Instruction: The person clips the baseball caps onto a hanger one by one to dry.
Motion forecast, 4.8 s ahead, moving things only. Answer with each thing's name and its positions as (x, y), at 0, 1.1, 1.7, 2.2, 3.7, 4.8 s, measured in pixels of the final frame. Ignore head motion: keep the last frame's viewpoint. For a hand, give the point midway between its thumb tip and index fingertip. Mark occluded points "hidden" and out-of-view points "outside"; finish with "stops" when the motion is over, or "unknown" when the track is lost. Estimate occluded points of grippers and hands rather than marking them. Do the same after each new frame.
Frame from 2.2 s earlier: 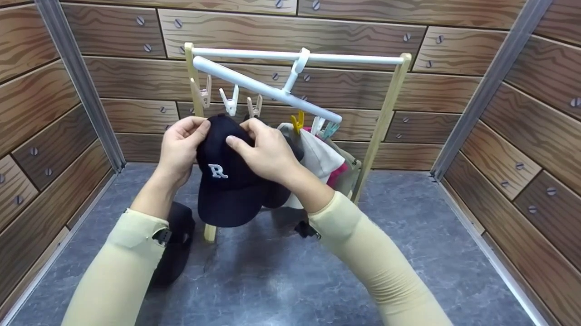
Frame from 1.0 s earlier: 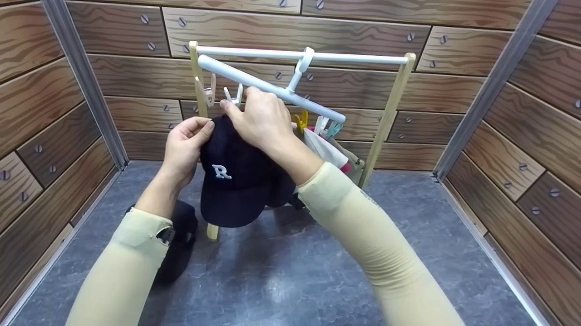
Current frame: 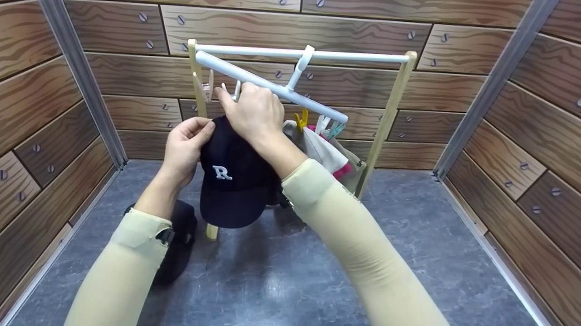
black cap with white R: (233, 172) (239, 177) (245, 176) (251, 174) (274, 188) (292, 193)
white hanger with clips: (277, 90) (278, 92) (281, 92) (283, 93) (294, 102) (298, 105)
left hand: (228, 131) (233, 135) (238, 133) (239, 130) (259, 149) (273, 170)
right hand: (240, 105) (256, 111) (261, 113) (265, 114) (276, 132) (309, 163)

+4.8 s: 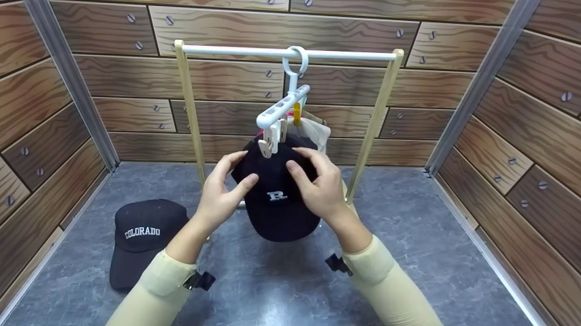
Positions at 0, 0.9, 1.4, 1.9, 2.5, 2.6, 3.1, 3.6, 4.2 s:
black cap with white R: (279, 190) (275, 189) (278, 188) (277, 185) (269, 182) stops
left hand: (262, 169) (254, 177) (250, 182) (247, 193) (246, 203) (246, 205) (245, 212) (239, 215) (224, 208)
right hand: (299, 161) (314, 174) (318, 181) (317, 194) (313, 210) (311, 213) (304, 221) (295, 227) (275, 228)

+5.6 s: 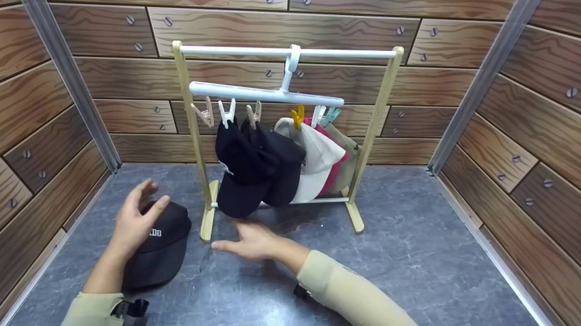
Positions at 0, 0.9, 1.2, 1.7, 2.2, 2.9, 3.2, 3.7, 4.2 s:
left hand: (172, 193) (142, 199) (142, 202) (146, 205) (151, 207) (164, 209) stops
right hand: (230, 228) (204, 223) (196, 222) (192, 222) (191, 220) (191, 220) (190, 222) (188, 229) (185, 224)

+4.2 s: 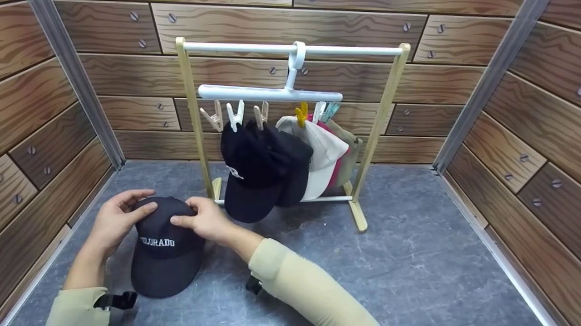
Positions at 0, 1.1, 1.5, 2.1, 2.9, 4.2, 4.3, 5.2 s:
dark COLORADO cap: (167, 245) (176, 231) (176, 229) (180, 225) (189, 216) (206, 203) (208, 202) (213, 196)
left hand: (169, 203) (170, 195) (168, 193) (170, 187) (177, 175) (193, 164) (194, 164) (199, 162)
right hand: (188, 222) (191, 210) (191, 208) (193, 202) (201, 190) (218, 177) (219, 176) (224, 169)

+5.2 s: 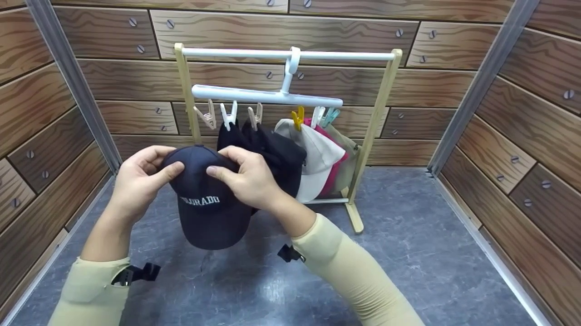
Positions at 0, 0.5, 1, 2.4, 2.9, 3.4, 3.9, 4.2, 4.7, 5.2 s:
left hand: (196, 165) (199, 159) (199, 153) (193, 152) (192, 153) (192, 155) (193, 156) (192, 157) stops
right hand: (221, 171) (223, 166) (225, 161) (215, 123) (216, 124) (217, 123) (219, 121) (221, 124) stops

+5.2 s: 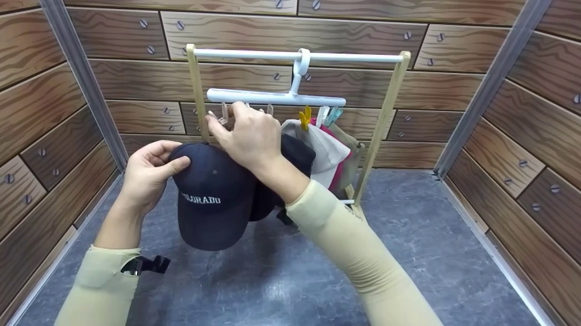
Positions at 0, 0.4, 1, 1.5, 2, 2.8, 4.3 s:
dark COLORADO cap: (213, 197) (216, 199) (224, 198) (229, 197) (233, 193) (239, 189) (250, 194)
left hand: (202, 160) (205, 162) (212, 163) (216, 162) (218, 160) (224, 157) (236, 165)
right hand: (231, 126) (233, 131) (235, 131) (238, 133) (241, 134) (249, 137) (255, 146)

